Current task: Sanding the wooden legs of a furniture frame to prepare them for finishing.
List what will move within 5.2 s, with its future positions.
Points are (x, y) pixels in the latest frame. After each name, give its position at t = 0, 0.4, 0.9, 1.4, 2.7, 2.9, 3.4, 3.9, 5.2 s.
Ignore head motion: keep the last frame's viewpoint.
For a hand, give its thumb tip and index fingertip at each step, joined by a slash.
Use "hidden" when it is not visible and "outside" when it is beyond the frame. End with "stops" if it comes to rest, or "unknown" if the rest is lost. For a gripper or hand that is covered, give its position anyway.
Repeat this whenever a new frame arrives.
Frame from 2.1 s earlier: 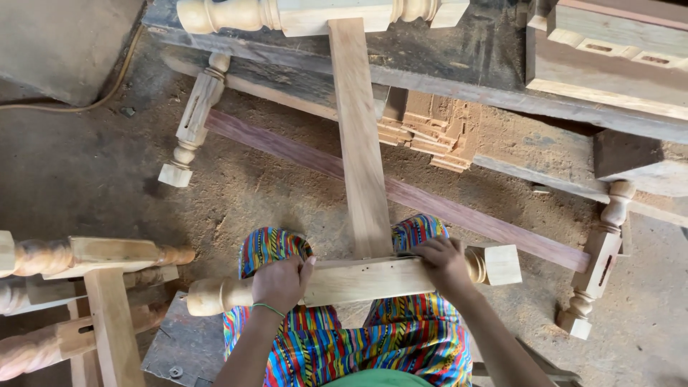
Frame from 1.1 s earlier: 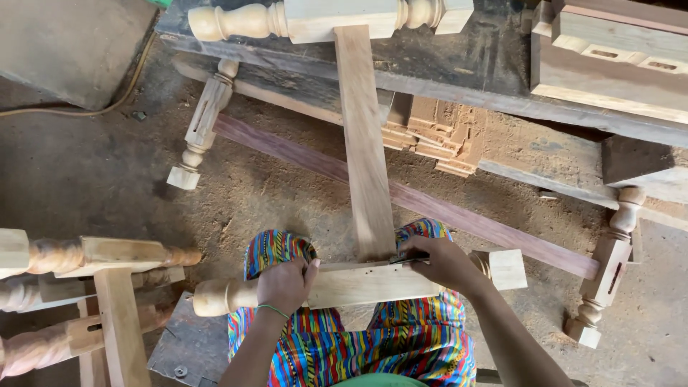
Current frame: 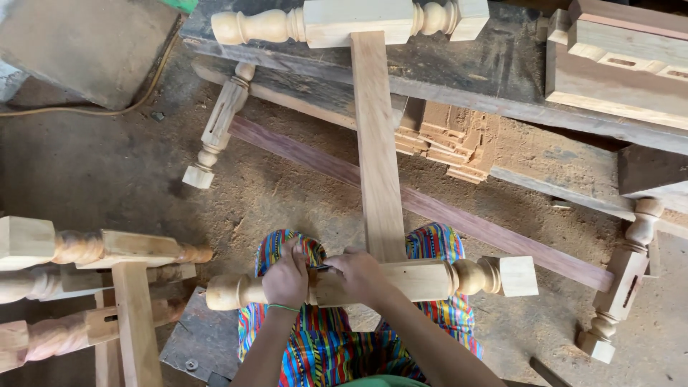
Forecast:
left hand: (302, 249)/(298, 243) (302, 254)/(291, 232) (291, 248)/(281, 230) (296, 250)/(284, 232) (300, 251)/(292, 235) stops
right hand: (339, 270)/(329, 261) (333, 273)/(329, 265) (326, 275)/(322, 269) (326, 263)/(329, 263) (334, 268)/(341, 266) (337, 266)/(347, 265) (331, 264)/(334, 266) (322, 266)/(326, 264) (330, 266)/(330, 264)

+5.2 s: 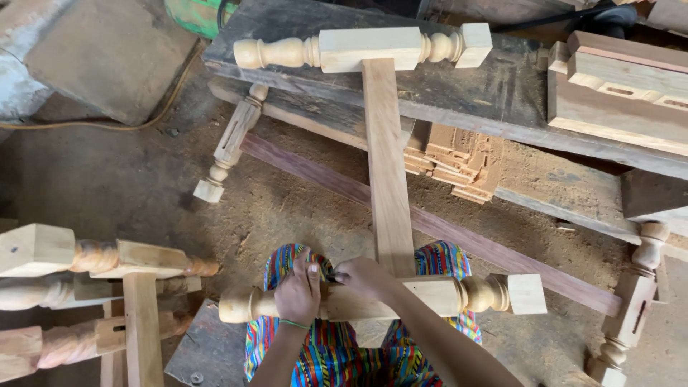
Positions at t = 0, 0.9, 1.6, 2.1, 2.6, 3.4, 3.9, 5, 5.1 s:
small dark piece of sandpaper: (334, 277) (408, 272) (427, 267) (420, 265) (416, 257) (419, 263) stops
left hand: (315, 264)/(307, 248) (372, 313)/(353, 276) (387, 316)/(363, 279) (398, 319)/(370, 275) stops
right hand: (343, 278)/(343, 277) (415, 270)/(399, 268) (438, 267)/(432, 267) (425, 264)/(422, 254) (421, 262)/(420, 249) (426, 262)/(418, 252) (422, 263)/(415, 249) (436, 257)/(436, 238) (425, 260)/(424, 245)

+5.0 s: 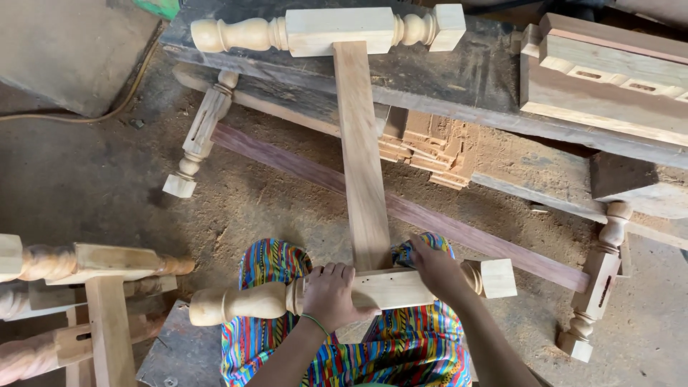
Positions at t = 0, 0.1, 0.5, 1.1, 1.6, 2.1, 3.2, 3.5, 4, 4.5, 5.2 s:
small dark piece of sandpaper: (396, 256) (396, 256) (402, 257) (400, 255) (372, 263) (354, 237) (380, 268) (402, 259) (401, 265) (415, 264) (370, 237)
left hand: (376, 315)/(349, 273) (374, 315)/(348, 274) (377, 317)/(348, 277) (376, 317)/(348, 275) (376, 317)/(351, 274) (344, 278)/(328, 259) (348, 274)/(341, 253) (370, 262)/(352, 234) (361, 201)/(347, 202) (404, 266)/(408, 239) (382, 257)/(375, 222)
right hand: (412, 250)/(412, 231) (402, 253)/(400, 238) (405, 256)/(404, 246) (404, 256)/(401, 238) (392, 267)/(389, 240) (363, 254)/(338, 240) (394, 267)/(380, 256) (414, 260)/(412, 246) (405, 266)/(406, 251) (415, 265)/(420, 252) (413, 264)/(424, 247)

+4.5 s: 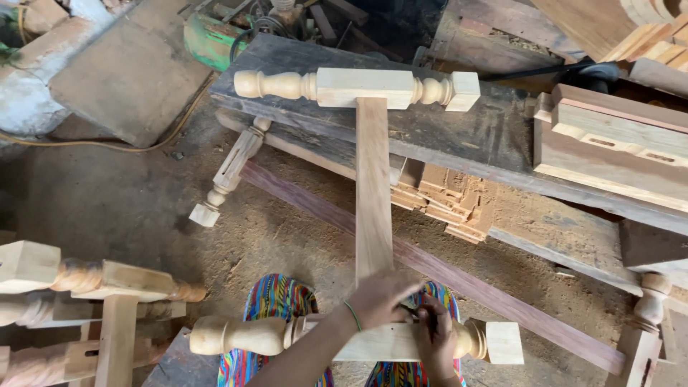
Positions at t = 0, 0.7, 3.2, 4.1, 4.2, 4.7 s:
pale wooden frame with two turned legs: (374, 211) (371, 212) hidden (374, 206) (376, 206) (378, 195)
small dark piece of sandpaper: (419, 313) (377, 279) (356, 175) (335, 332) (335, 331) hidden
left hand: (408, 313)/(414, 286) (387, 301)/(383, 265) (385, 200)/(374, 173) (340, 350)/(337, 312) (341, 356)/(331, 314) (372, 330)/(369, 301)

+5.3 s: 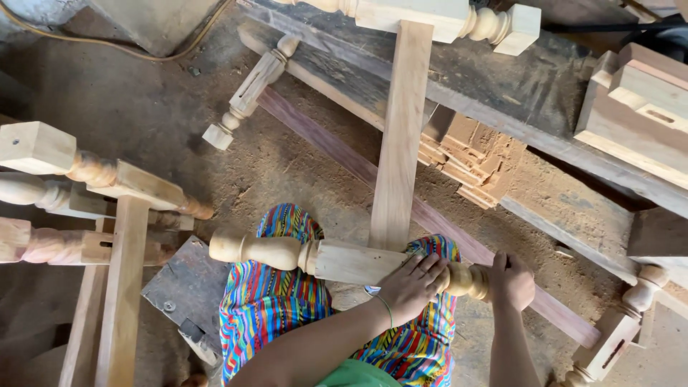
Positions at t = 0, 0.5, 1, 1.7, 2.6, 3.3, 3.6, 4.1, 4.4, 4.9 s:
small dark piece of sandpaper: hidden hidden hidden (430, 276) hidden (407, 270) (322, 292) (414, 282) (344, 277) (378, 269)
left hand: (429, 292)/(443, 269) (344, 283)/(349, 256) (379, 294)/(395, 272) (416, 277)/(431, 260) (376, 291)/(397, 278) (402, 301)/(420, 291) (307, 295)/(333, 278) (400, 286)/(416, 265) (334, 282)/(346, 256) (363, 279)/(379, 256)

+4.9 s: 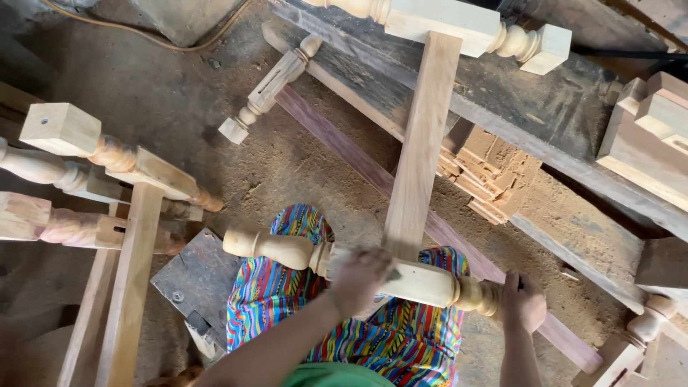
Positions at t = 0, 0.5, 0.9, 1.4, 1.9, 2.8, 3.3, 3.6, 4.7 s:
small dark piece of sandpaper: (390, 274) (404, 271) (366, 246) (373, 247) (375, 247) (418, 257) (450, 265) (472, 259) (379, 255)
left hand: (374, 283)/(393, 261) (389, 274)/(394, 263) (354, 250)/(354, 248) (374, 250)/(361, 253) (377, 251)/(361, 255) (388, 256)/(370, 259) (445, 268)/(442, 258) (406, 275)/(402, 258) (338, 242)/(328, 245)
right hand: (513, 272)/(515, 275) (514, 271)/(517, 277) (511, 271)/(516, 276) (513, 270)/(514, 276) (514, 267)/(516, 273) (514, 268)/(517, 271) (463, 263)/(468, 242) (459, 266)/(458, 256) (388, 281)/(371, 257)

